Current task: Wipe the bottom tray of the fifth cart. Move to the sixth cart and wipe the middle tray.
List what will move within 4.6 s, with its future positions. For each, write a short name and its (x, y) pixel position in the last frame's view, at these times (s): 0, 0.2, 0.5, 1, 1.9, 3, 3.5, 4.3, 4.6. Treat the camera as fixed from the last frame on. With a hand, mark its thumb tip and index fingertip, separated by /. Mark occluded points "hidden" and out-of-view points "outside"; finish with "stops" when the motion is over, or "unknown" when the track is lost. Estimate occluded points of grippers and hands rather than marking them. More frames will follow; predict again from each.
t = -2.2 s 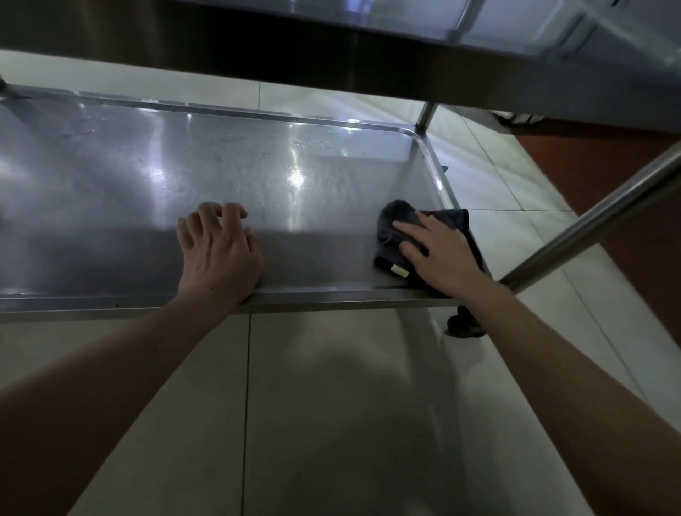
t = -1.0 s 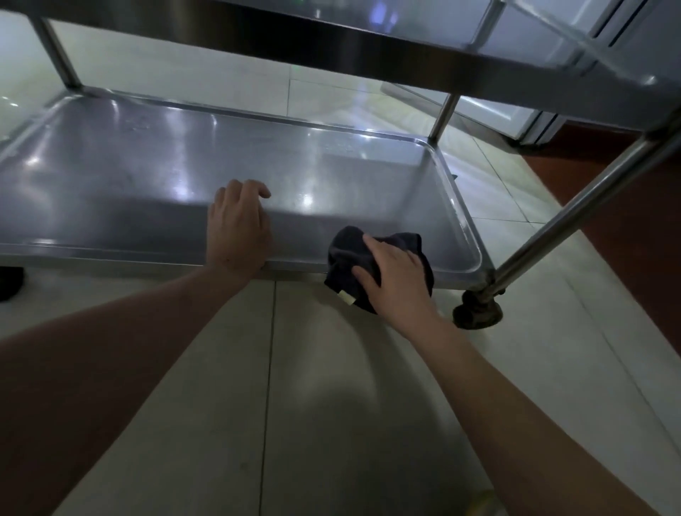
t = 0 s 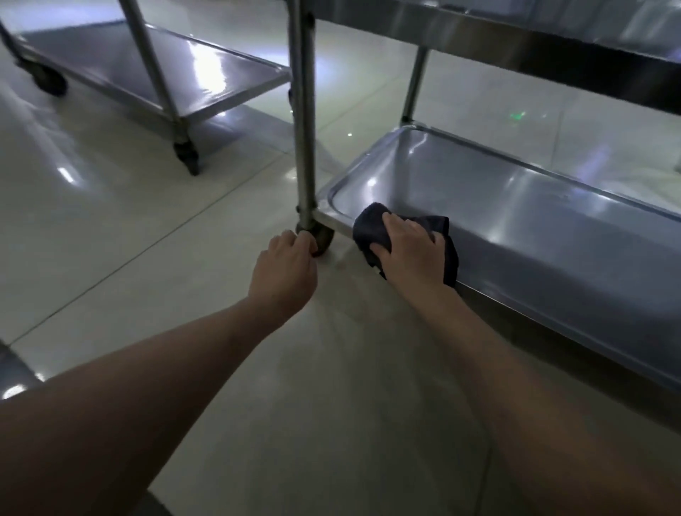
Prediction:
dark grey rag: (402, 238) (363, 222) (364, 231) (486, 92) hidden hidden hidden outside outside
left hand: (305, 255)/(310, 249) (278, 259)/(283, 252) (268, 264)/(273, 257) (177, 80)/(221, 115) unknown
right hand: (375, 241)/(386, 213) (337, 227)/(344, 201) (348, 243)/(342, 221) (463, 48)/outside unknown

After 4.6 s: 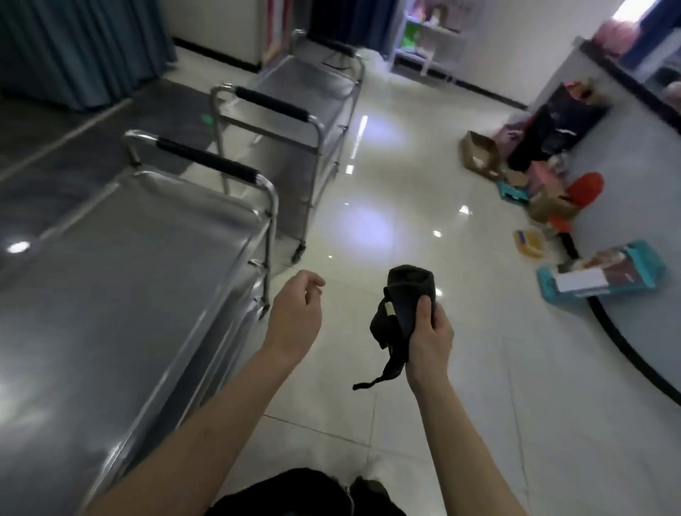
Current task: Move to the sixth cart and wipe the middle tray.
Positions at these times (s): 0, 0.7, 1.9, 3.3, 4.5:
dark grey rag: (403, 312) (316, 282) (246, 392) (190, 409) (159, 443)
left hand: (310, 287)/(324, 287) (279, 327)/(284, 320) (227, 434)/(232, 429) (204, 456)/(191, 450) (193, 489)/(178, 484)
right hand: (422, 300)/(407, 309) (317, 258)/(309, 270) (242, 378)/(242, 390) (188, 414)/(176, 403) (154, 459)/(137, 452)

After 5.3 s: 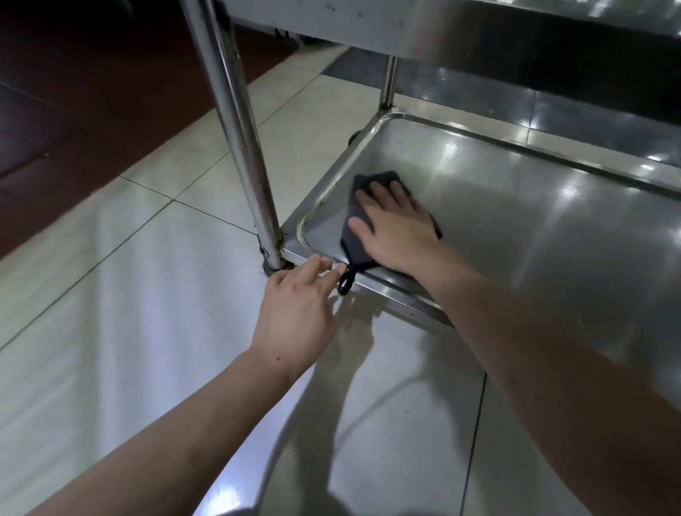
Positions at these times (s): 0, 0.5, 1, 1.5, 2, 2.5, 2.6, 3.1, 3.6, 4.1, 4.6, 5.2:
dark grey rag: (385, 220) (382, 178) (366, 206) (351, 248) (386, 268) (547, 345) (570, 358) (520, 301) (622, 338) (626, 284) (529, 304) (564, 317)
left hand: (315, 301)/(338, 277) (309, 302)/(333, 277) (306, 320)/(333, 273) (311, 313)/(334, 263) (324, 308)/(334, 261) (381, 283)/(384, 267) (431, 270)/(433, 257) (432, 256)/(449, 235) (439, 265)/(456, 247) (438, 269)/(457, 249) (438, 273)/(459, 252) (450, 271)/(461, 252)
right hand: (355, 217)/(362, 190) (369, 164)/(369, 158) (349, 198)/(335, 185) (346, 245)/(314, 237) (376, 264)/(345, 254) (538, 341)/(501, 312) (564, 349)/(529, 317) (495, 285)/(494, 251) (581, 317)/(589, 284) (605, 261)/(610, 239) (495, 286)/(502, 257) (526, 294)/(542, 265)

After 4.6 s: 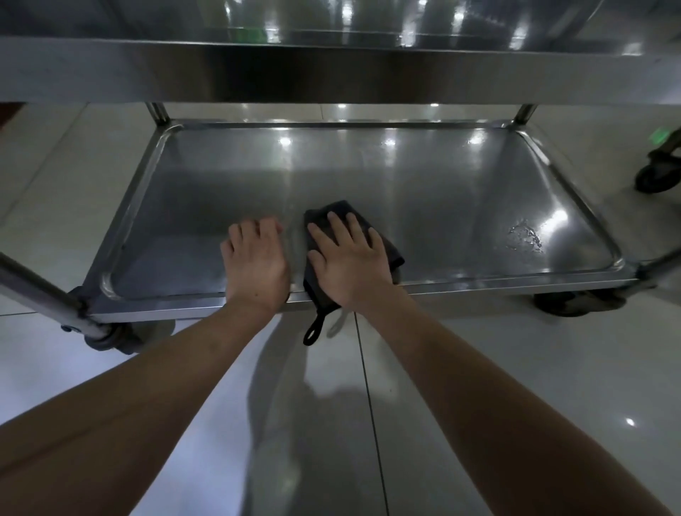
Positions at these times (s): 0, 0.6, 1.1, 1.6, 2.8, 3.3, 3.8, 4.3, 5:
dark grey rag: (345, 251) (371, 248) (406, 250) (499, 250) (463, 220) (521, 238) (535, 198) (548, 209) (514, 242)
left hand: (263, 261)/(273, 235) (268, 255)/(275, 234) (287, 252)/(288, 238) (397, 244)/(404, 229) (426, 250)/(408, 230) (412, 242)/(405, 232) (422, 246)/(407, 234) (417, 239)/(409, 233) (428, 243)/(409, 234)
right hand: (312, 250)/(311, 223) (336, 245)/(342, 216) (379, 245)/(376, 219) (478, 244)/(470, 219) (445, 212)/(433, 192) (503, 236)/(488, 219) (519, 184)/(511, 174) (531, 195)/(528, 181) (489, 237)/(490, 212)

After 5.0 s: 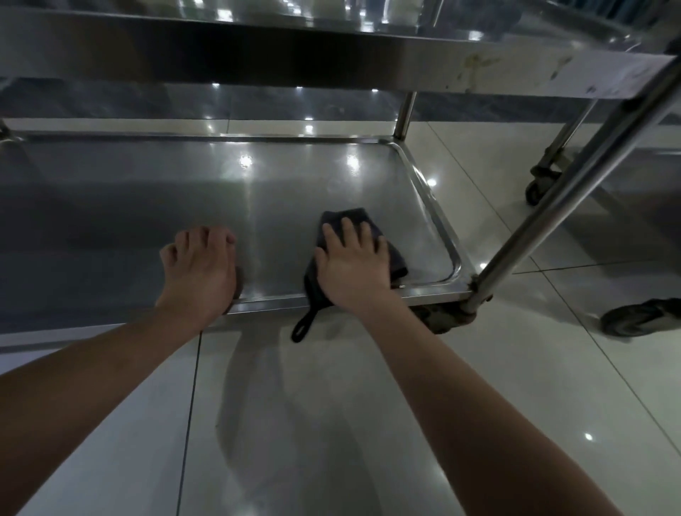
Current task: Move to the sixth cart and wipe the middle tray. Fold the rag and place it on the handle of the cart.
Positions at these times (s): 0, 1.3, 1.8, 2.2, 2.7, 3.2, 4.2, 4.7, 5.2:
dark grey rag: (352, 255) (355, 284) (246, 306) (97, 320) outside outside hidden hidden hidden
left hand: (230, 257)/(226, 248) (154, 271)/(162, 269) (10, 322)/(29, 325) outside outside outside unknown
right hand: (320, 250)/(330, 224) (327, 275)/(330, 252) (209, 320)/(216, 281) (49, 343)/(58, 295) outside outside unknown

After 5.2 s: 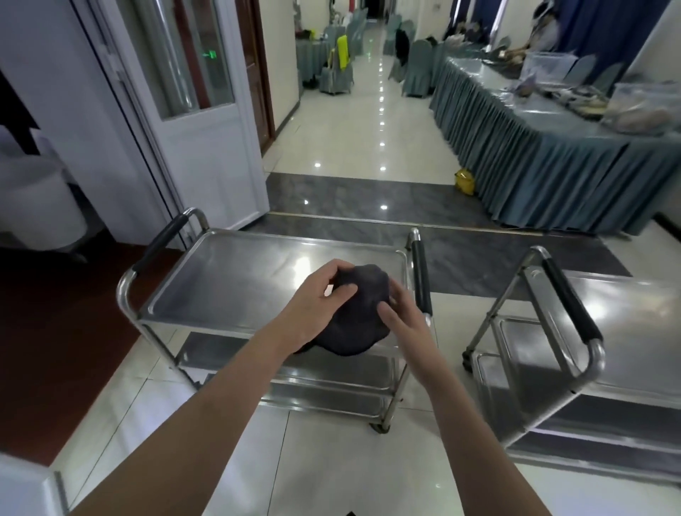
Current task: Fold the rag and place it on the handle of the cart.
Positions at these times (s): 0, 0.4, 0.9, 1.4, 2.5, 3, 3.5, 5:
dark grey rag: (353, 311) (389, 305) (410, 264) (415, 228) (428, 266) (425, 265) (425, 260) (419, 276)
left hand: (352, 286)/(359, 280) (387, 268)/(393, 262) (418, 225)/(425, 222) (393, 213)/(393, 209) (417, 256)/(422, 251) (431, 251)/(428, 239) (425, 235)/(432, 226) (384, 250)/(387, 247)
right hand: (375, 303)/(382, 279) (414, 279)/(409, 265) (431, 273)/(422, 261) (457, 228)/(455, 230) (432, 251)/(438, 255) (442, 259)/(424, 244) (449, 242)/(444, 241) (437, 252)/(438, 250)

